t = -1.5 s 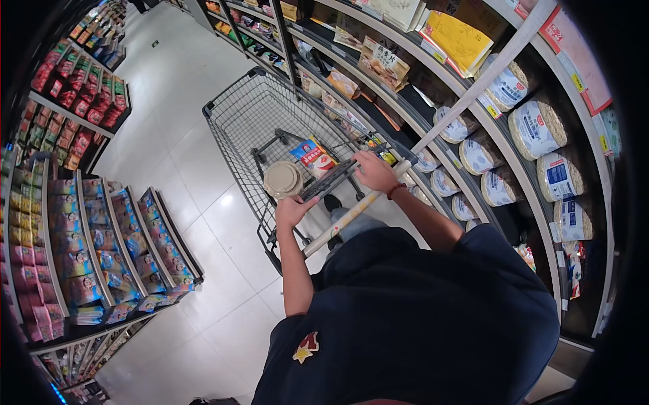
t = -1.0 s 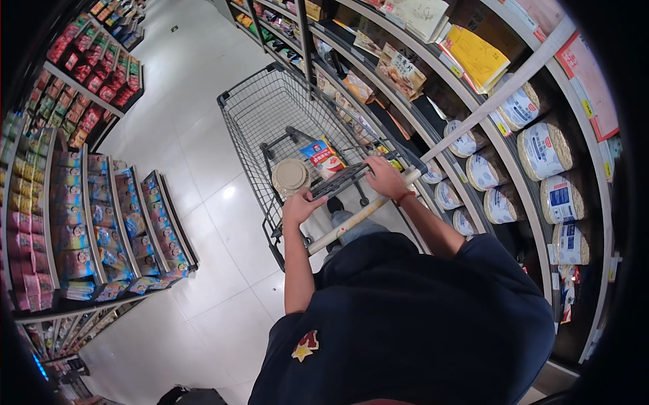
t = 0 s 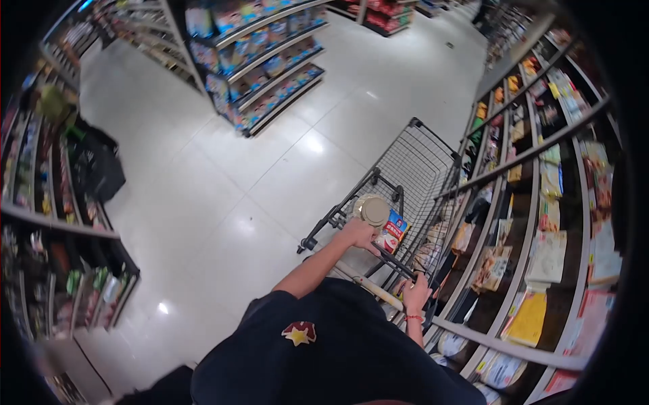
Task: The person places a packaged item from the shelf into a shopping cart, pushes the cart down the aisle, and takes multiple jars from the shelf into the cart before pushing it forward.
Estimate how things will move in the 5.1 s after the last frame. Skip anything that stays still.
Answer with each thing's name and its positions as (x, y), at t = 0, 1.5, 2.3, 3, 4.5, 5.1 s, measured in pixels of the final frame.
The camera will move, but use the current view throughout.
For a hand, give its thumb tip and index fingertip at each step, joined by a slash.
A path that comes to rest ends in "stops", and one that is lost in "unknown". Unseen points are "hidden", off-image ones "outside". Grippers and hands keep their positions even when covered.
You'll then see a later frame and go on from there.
wire shopping cart: (390, 208) (412, 168) (417, 140) (435, 126) (466, 79) (465, 74)
left hand: (377, 257)/(365, 241) (383, 213)/(373, 202) (394, 180)/(385, 170) (410, 162)/(400, 151) (456, 92)/(445, 86) (449, 91)/(439, 85)
right hand: (409, 283)/(415, 275) (416, 248)/(427, 236) (426, 215)/(435, 205) (441, 192)/(448, 186) (512, 27)/(505, 25) (481, 3)/(477, 3)

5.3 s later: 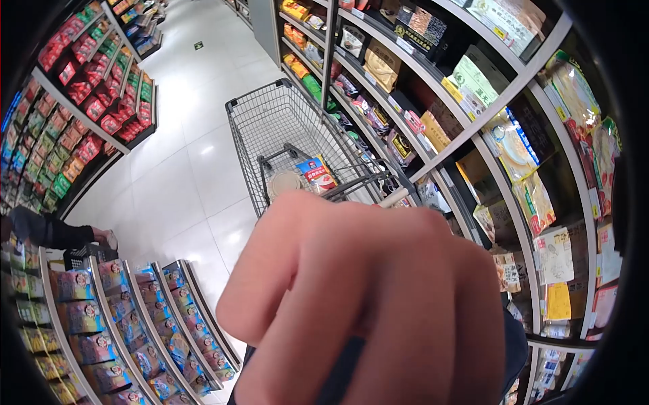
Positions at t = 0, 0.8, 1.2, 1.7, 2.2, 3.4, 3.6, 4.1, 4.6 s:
wire shopping cart: (291, 154) (294, 146) (297, 122) (289, 99) (268, 85) (264, 79) stops
left hand: (320, 240)/(297, 238) (320, 207)/(298, 207) (314, 187)/(294, 190) (298, 155)/(280, 157) (280, 125)/(265, 129) (276, 121)/(264, 124) stops
right hand: (296, 366)/(254, 332) (330, 179)/(328, 180) (348, 190)/(348, 180) (328, 160)/(330, 154) (309, 120)/(313, 124) (310, 106)/(313, 111) stops

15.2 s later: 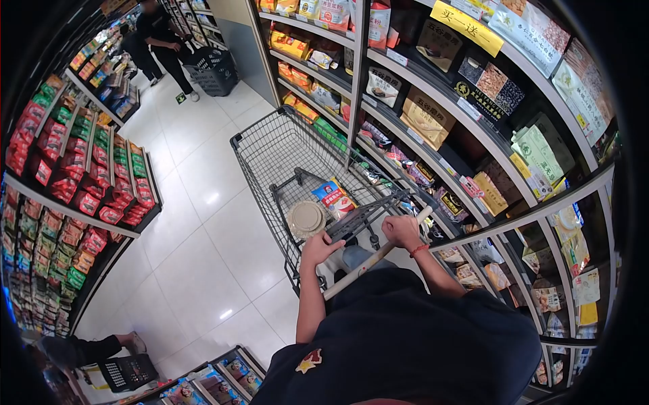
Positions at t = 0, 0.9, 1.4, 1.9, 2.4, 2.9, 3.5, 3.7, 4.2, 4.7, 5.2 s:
wire shopping cart: (308, 187) (309, 189) (308, 188) (308, 188) (308, 188) (308, 188) (309, 189) (309, 189) (320, 190) (323, 193) (342, 195)

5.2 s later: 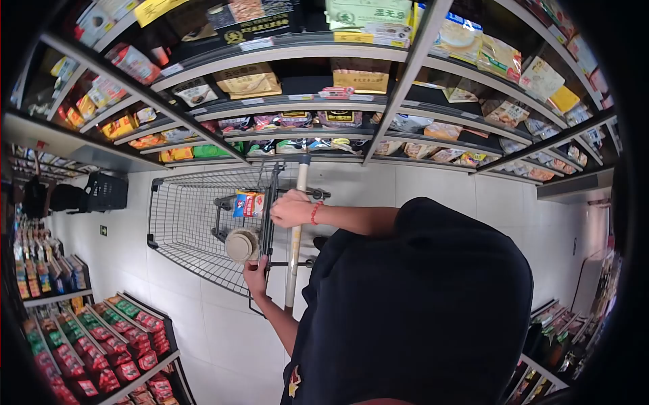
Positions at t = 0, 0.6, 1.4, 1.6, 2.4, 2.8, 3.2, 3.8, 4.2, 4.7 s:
wire shopping cart: (223, 225) (257, 209) (275, 210) (272, 212) (253, 214) (225, 223) (227, 234) (258, 242) (311, 256) (377, 277)
left hand: (265, 256)/(259, 263) (281, 263)/(279, 269) (312, 263)/(306, 268) (312, 255)/(304, 264) (297, 250)/(290, 266) (288, 250)/(280, 267) (287, 251)/(281, 269) (316, 254)/(306, 271) (354, 264)/(340, 279) (419, 275)/(397, 288)
right hand: (278, 218)/(286, 216) (314, 229)/(317, 224) (341, 235)/(339, 235) (337, 235)/(336, 236) (326, 232)/(328, 230) (311, 232)/(312, 232) (303, 231)/(303, 229) (321, 224)/(319, 221) (366, 234)/(364, 230) (436, 251)/(437, 248)

